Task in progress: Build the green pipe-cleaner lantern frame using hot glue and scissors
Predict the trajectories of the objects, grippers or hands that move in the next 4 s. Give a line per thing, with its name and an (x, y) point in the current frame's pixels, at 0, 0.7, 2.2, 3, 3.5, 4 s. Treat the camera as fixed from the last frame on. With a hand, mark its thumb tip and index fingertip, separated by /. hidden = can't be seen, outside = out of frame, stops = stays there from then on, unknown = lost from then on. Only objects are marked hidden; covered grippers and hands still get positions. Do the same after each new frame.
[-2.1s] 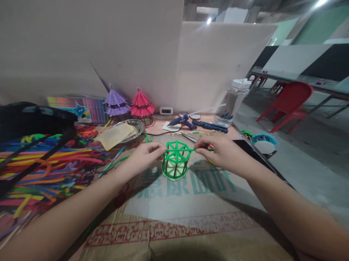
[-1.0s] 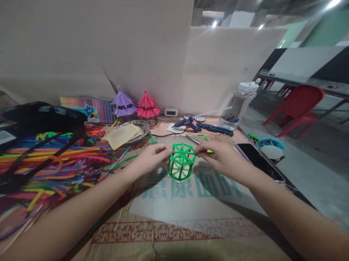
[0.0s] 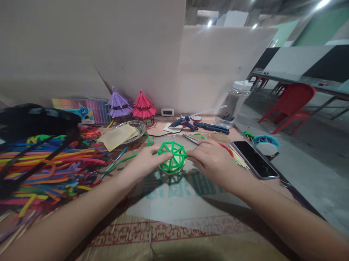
green pipe-cleaner lantern frame: (172, 157) (176, 159) (175, 158) (175, 158) (175, 158) (177, 149)
left hand: (174, 154)/(172, 157) (171, 145)/(177, 151) (156, 152)/(151, 149) (163, 138)/(164, 134) (166, 142)/(160, 153) (167, 146)/(164, 150)
right hand: (191, 155)/(186, 158) (190, 151)/(188, 152) (189, 143)/(190, 147) (193, 148)/(190, 145) (192, 150)/(187, 146) (197, 152)/(193, 152)

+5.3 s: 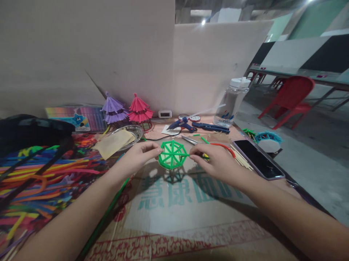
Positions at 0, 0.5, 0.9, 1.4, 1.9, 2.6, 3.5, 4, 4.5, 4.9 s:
green pipe-cleaner lantern frame: (172, 155) (170, 159) (169, 159) (168, 158) (167, 158) (165, 157) (164, 158) (160, 148) stops
blue hot glue gun: (182, 123) (182, 123) (182, 123) (182, 123) (181, 124) (196, 122) (199, 151) (196, 154) (194, 155) (193, 155)
left hand: (164, 150)/(161, 156) (162, 149)/(158, 156) (161, 145)/(159, 147) (161, 148)/(154, 153) (165, 155)/(158, 158) (170, 160)/(168, 141) (167, 170)/(165, 135) (159, 163)/(156, 124) (154, 161)/(157, 124) (154, 161)/(157, 124)
right hand: (192, 157)/(191, 159) (192, 157)/(191, 160) (192, 154)/(190, 154) (199, 135)/(198, 131) (181, 129)/(183, 126) (191, 129)/(188, 130) (195, 163)/(203, 160) (195, 165)/(204, 159) (193, 166)/(204, 158) (193, 168)/(205, 158)

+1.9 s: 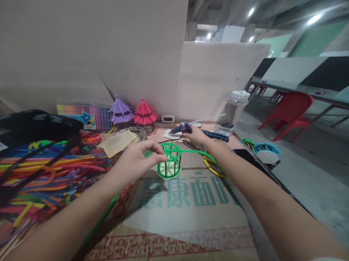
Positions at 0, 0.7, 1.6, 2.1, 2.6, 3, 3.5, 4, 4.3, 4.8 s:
green pipe-cleaner lantern frame: (169, 160) (166, 159) (165, 160) (162, 151) stops
blue hot glue gun: (183, 129) (198, 128) (192, 155) (190, 158) (190, 158) (190, 158) (189, 158) (192, 157) (193, 157) (195, 156)
left hand: (168, 156)/(161, 159) (171, 163)/(171, 144) (168, 172)/(168, 138) (161, 164)/(161, 127) (156, 161)/(162, 127) stops
right hand: (183, 134)/(185, 131) (192, 134)/(190, 135) (196, 166)/(203, 164) (196, 167)/(204, 163) (194, 168)/(204, 162) (194, 169)/(205, 163) (192, 168)/(206, 162) stops

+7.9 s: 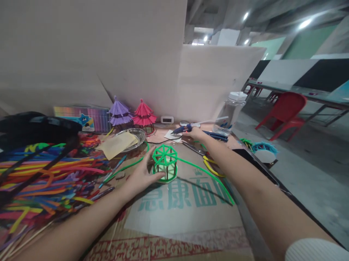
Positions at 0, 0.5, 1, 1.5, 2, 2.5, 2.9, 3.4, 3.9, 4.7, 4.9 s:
green pipe-cleaner lantern frame: (165, 163) (166, 163) (168, 163) (167, 163) (168, 163) (169, 167) (170, 167) (168, 164) (172, 168) (176, 167) (176, 167)
left hand: (166, 172)/(156, 146) (168, 176)/(162, 153) (167, 178)/(162, 156) (167, 177)/(161, 155) (168, 176)/(162, 154) (167, 179)/(163, 160) (167, 179)/(163, 160) (169, 177)/(163, 155) (160, 150)/(161, 150) (184, 166)/(184, 158) (184, 167)/(184, 159)
right hand: (182, 134)/(186, 135) (198, 137)/(197, 136) (190, 161)/(189, 165) (190, 165)/(188, 168) (189, 164)/(186, 167) (191, 162)/(192, 166) (184, 172)/(188, 177) (188, 160)/(184, 155) (189, 154)/(186, 153) (191, 160)/(189, 162) (191, 160)/(189, 163)

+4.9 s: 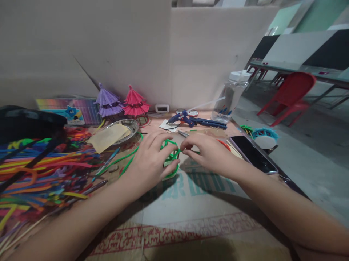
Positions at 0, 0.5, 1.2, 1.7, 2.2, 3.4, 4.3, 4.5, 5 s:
left hand: (177, 158)/(177, 150) (175, 157)/(177, 148) (174, 156)/(175, 149) (175, 155)/(176, 149) (164, 144)/(157, 147) (171, 152)/(174, 145) (175, 156)/(177, 150) (163, 142)/(155, 145) (144, 131)/(141, 132)

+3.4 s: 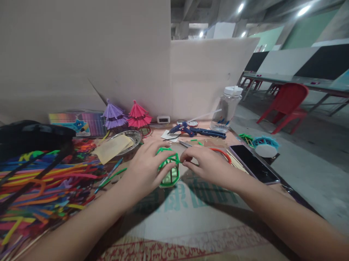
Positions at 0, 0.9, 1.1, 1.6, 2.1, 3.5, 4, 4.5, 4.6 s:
pale yellow paper sheets: (113, 148) (113, 148) (113, 148) (113, 148) (113, 148) (114, 146) (114, 141) stops
left hand: (172, 162)/(175, 156) (176, 166)/(178, 160) (165, 153)/(158, 155) (148, 143)/(145, 144) (148, 139)/(139, 151) (114, 149)/(120, 150) (104, 151)/(113, 146) (112, 143)/(117, 142) (113, 145)/(116, 147)

